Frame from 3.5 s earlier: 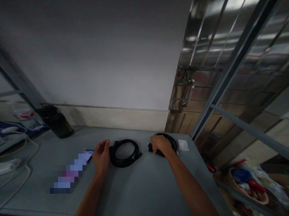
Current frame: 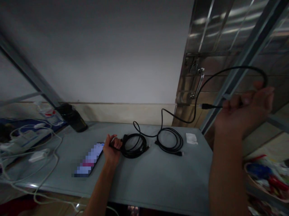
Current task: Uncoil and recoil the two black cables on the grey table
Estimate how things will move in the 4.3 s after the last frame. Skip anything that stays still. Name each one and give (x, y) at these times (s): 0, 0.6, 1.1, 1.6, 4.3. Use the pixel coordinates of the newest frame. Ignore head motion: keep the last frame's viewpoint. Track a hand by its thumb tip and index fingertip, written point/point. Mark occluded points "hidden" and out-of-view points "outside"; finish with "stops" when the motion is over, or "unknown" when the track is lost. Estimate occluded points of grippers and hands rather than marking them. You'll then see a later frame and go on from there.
thin black cable: (181, 119) (129, 131) (132, 136) (131, 134) (136, 141)
left hand: (109, 134)/(116, 137) (115, 132)/(122, 133) (123, 134)/(122, 131) (122, 135)/(120, 133) (119, 135)/(120, 135)
right hand: (269, 89)/(256, 86) (136, 122)/(132, 121) (122, 151)/(124, 140) (124, 150)/(128, 146) outside/(139, 214)

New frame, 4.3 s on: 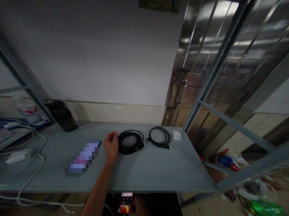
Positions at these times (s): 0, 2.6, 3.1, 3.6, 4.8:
black HDMI cable: (159, 137) (168, 145) (166, 146) (161, 155) (168, 155)
left hand: (116, 132)/(116, 133) (170, 157)/(172, 156) (157, 143)/(157, 143) (153, 151)/(153, 146) (99, 141)/(103, 135)

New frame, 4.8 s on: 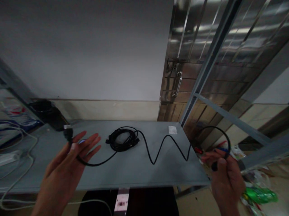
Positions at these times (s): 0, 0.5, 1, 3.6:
black HDMI cable: (156, 153) (151, 152) (154, 153) (126, 137)
left hand: (79, 142)/(85, 135) (45, 145)/(51, 138) (83, 146)/(91, 142) (132, 145)/(130, 144)
right hand: (220, 159)/(214, 153) (242, 167)/(236, 159) unknown

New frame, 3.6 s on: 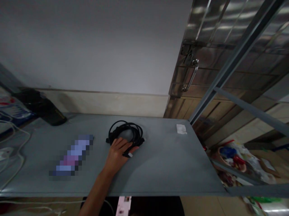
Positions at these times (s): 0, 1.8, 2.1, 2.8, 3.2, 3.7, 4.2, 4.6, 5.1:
black coiled cable: (126, 137) (126, 137) (126, 137) (126, 137) (128, 137) (129, 137) (148, 136) stops
black HDMI cable: (129, 137) (128, 134) (128, 134) (129, 135) (128, 136) (129, 136) (148, 134) stops
left hand: (136, 147)/(134, 145) (127, 144)/(130, 137) (126, 145)/(129, 139) (135, 145)/(130, 143) (127, 139)/(127, 136) (123, 136)/(117, 128) (140, 132)/(132, 126) (122, 119)/(123, 118) (125, 119)/(128, 120)

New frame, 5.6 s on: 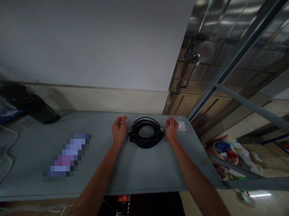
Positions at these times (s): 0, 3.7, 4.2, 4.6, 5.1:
black coiled cable: (146, 134) (146, 134) (146, 133) (163, 142) (166, 143)
black HDMI cable: (146, 132) (146, 132) (146, 132) (163, 141) (166, 141)
left hand: (123, 116)/(127, 118) (132, 120)/(132, 123) (137, 124)/(137, 123) (153, 135)/(155, 129) (140, 125)/(142, 128)

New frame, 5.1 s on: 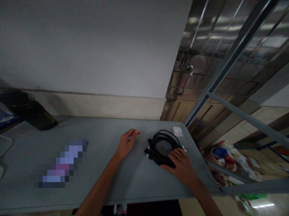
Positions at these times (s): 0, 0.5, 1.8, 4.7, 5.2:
black HDMI cable: (164, 148) (167, 140) (181, 90) (124, 119) (124, 128)
left hand: (138, 131)/(140, 134) (136, 130)/(138, 132) (137, 131)/(138, 130) (103, 128)/(111, 125) (115, 125)/(114, 127)
right hand: (161, 165)/(167, 159) (171, 146)/(170, 146) (236, 63)/(215, 78) (146, 94)/(142, 101) (121, 137)/(117, 138)

